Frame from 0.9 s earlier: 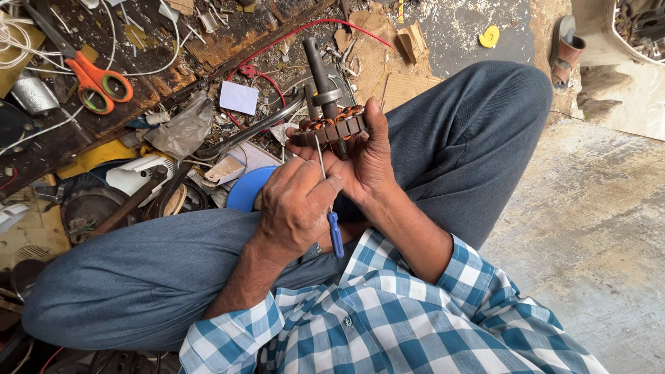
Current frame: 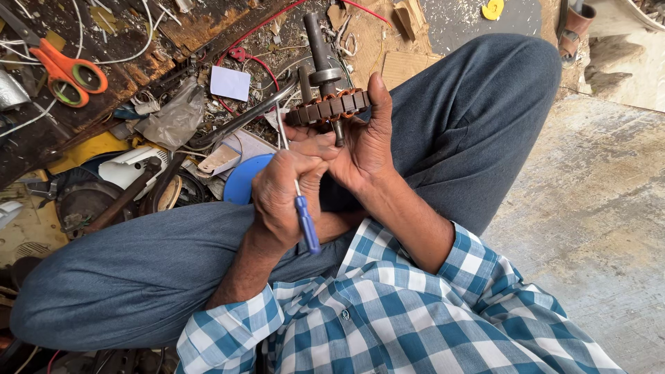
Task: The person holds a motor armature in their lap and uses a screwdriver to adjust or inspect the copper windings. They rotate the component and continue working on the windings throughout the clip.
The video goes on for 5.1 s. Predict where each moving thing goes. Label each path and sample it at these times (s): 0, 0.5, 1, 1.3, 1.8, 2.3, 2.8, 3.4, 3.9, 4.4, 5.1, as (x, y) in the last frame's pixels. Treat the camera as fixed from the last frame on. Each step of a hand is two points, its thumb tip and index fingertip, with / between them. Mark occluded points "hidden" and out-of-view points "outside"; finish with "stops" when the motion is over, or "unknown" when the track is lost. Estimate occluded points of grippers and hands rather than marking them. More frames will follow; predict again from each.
motor armature with copper windings: (329, 105) (328, 106) (324, 111) (319, 120) (334, 137) (320, 147) (320, 159) (349, 136) (350, 135) stops
blue-handled screwdriver: (298, 193) (314, 201) (218, 166) (194, 159) (192, 185) (291, 222) (181, 251) (249, 299) (305, 278) (308, 276) (271, 266)
left hand: (327, 162)/(316, 162) (346, 173)/(335, 170) (244, 137)/(247, 137) (216, 129)/(220, 130) (217, 164)/(228, 164) (320, 210)/(303, 195) (227, 232)/(248, 192) (308, 248)/(300, 237) (331, 244)/(323, 239) (333, 233)/(324, 231) (298, 209)/(297, 198)
right hand: (383, 83)/(311, 82) (380, 82)/(310, 87) (351, 95)/(314, 94) (346, 109)/(313, 89) (390, 143)/(318, 103) (362, 172)/(295, 94) (366, 189)/(295, 94) (384, 189)/(348, 61) (379, 187)/(355, 65) (374, 189)/(353, 64) (381, 178)/(348, 61)

